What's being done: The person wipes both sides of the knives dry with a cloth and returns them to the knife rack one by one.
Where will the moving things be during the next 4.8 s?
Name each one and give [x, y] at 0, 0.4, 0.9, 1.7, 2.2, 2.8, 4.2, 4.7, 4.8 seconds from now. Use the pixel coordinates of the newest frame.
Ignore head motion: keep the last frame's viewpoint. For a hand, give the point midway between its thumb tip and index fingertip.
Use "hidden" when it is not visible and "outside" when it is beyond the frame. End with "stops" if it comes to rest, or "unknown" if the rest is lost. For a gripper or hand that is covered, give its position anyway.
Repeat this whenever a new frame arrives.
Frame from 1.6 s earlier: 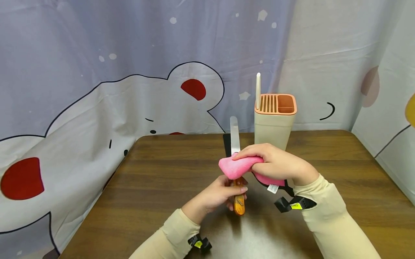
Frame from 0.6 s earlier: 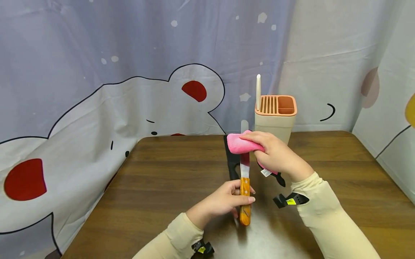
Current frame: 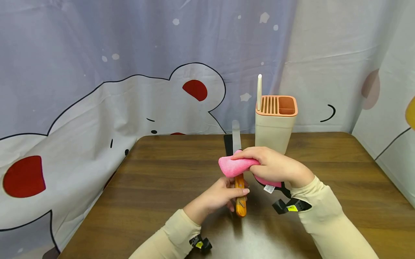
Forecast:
pink cloth: [244, 166] [244, 168] [258, 136] [245, 159] [245, 168] [254, 137] [249, 153] [247, 147] [247, 150]
right hand: [242, 161] [242, 163] [255, 133] [243, 155] [243, 163] [253, 133] [247, 147] stops

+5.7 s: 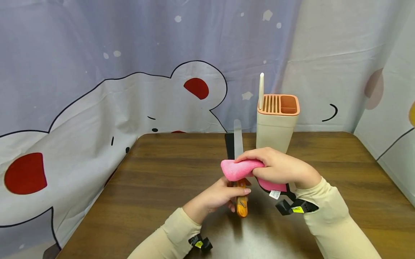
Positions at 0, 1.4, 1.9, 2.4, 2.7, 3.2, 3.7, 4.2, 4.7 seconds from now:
pink cloth: [247, 168] [245, 159] [244, 167] [248, 146] [246, 148] [247, 146] [247, 145] [244, 150] [238, 159]
right hand: [245, 165] [242, 155] [240, 163] [246, 142] [246, 144] [242, 143] [241, 141] [238, 148] [232, 158]

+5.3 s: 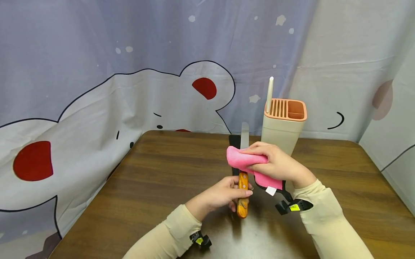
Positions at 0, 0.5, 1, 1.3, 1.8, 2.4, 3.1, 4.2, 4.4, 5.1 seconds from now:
knife with orange wooden handle: [244, 169] [251, 174] [253, 176] [251, 174] [245, 170] [244, 168] [252, 175] [244, 171] [243, 171] [251, 174]
pink cloth: [250, 160] [266, 138] [264, 138] [259, 146] [253, 157] [252, 162] [266, 138] [249, 162] [249, 167] [266, 138]
left hand: [250, 190] [255, 197] [258, 200] [257, 198] [253, 191] [251, 189] [256, 198] [252, 190] [251, 191] [256, 198]
right hand: [242, 160] [263, 135] [263, 136] [258, 143] [247, 155] [250, 159] [264, 136] [246, 159] [243, 165] [265, 135]

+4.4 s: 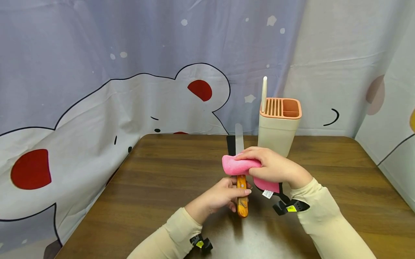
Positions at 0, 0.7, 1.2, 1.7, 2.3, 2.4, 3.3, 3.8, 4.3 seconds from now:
knife with orange wooden handle: [241, 170] [248, 174] [251, 178] [245, 173] [239, 168] [237, 167] [223, 149] [221, 150] [220, 152]
pink cloth: [246, 167] [261, 137] [258, 144] [249, 153] [243, 162] [242, 162] [237, 160] [236, 170] [238, 182]
left hand: [249, 190] [254, 197] [256, 200] [253, 193] [248, 185] [247, 181] [228, 161] [228, 160] [222, 157]
right hand: [239, 165] [260, 135] [256, 141] [246, 150] [238, 160] [238, 160] [234, 157] [232, 166] [233, 178]

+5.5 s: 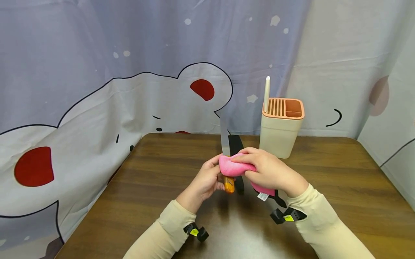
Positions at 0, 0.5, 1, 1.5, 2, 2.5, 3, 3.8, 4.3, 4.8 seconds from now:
knife with orange wooden handle: [226, 152] [226, 152] [228, 152] [228, 152] [225, 152] [221, 150] [220, 150] [225, 158] [243, 171] [249, 175]
pink cloth: [241, 168] [242, 182] [250, 157] [243, 165] [240, 174] [239, 185] [241, 186] [253, 170] [262, 142] [263, 140]
left hand: [230, 159] [226, 157] [230, 158] [232, 159] [227, 157] [223, 156] [225, 159] [229, 168] [245, 184] [247, 188]
right hand: [237, 164] [237, 178] [246, 154] [239, 162] [236, 171] [233, 181] [235, 183] [249, 165] [261, 138] [263, 138]

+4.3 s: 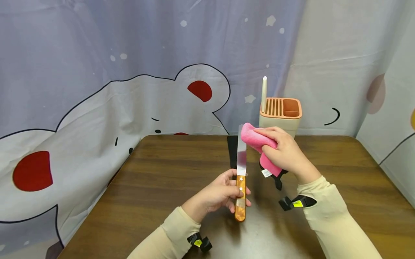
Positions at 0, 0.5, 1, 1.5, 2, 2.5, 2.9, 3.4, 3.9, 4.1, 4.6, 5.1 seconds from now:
knife with orange wooden handle: [241, 171] [247, 175] [240, 170] [236, 168] [241, 171] [248, 177] [246, 175] [238, 169] [238, 170] [240, 169] [249, 177] [246, 175]
pink cloth: [259, 142] [261, 140] [248, 157] [245, 166] [256, 153] [264, 141] [259, 148] [249, 161] [249, 168] [252, 165] [264, 139] [256, 152]
left hand: [243, 184] [246, 188] [240, 182] [238, 177] [242, 183] [248, 189] [246, 186] [240, 179] [239, 178] [241, 179] [249, 189] [247, 184]
right hand: [258, 138] [261, 138] [246, 155] [241, 163] [252, 149] [264, 139] [258, 145] [246, 158] [245, 164] [248, 160] [263, 135] [254, 149]

